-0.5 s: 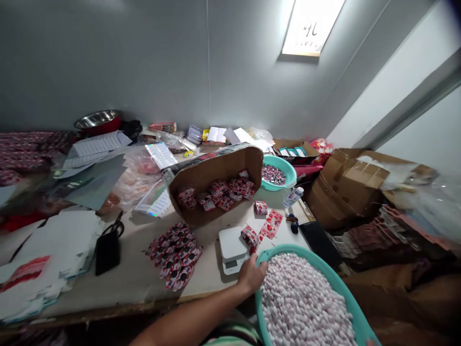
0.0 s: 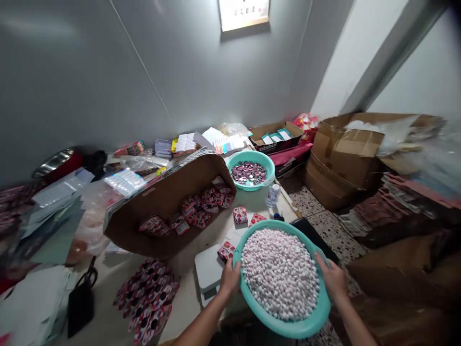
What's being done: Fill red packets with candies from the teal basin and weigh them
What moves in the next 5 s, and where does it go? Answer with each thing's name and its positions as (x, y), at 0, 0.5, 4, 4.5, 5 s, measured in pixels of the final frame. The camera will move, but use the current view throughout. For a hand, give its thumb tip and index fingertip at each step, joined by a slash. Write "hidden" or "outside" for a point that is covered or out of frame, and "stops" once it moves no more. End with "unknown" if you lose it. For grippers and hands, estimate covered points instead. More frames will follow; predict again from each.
red candy packet: hidden hidden hidden (256, 319) (259, 291)
right hand: (316, 256)/(317, 261) (312, 247)/(314, 254) unknown

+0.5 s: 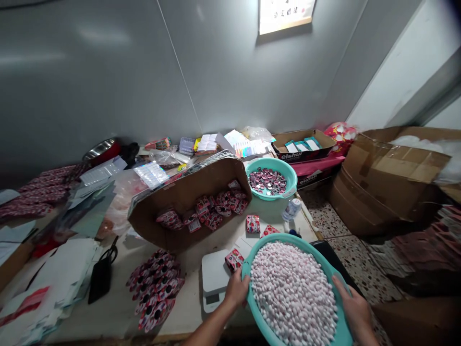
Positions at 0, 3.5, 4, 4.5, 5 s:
red candy packet: hidden hidden (259, 344) (265, 313) (279, 302)

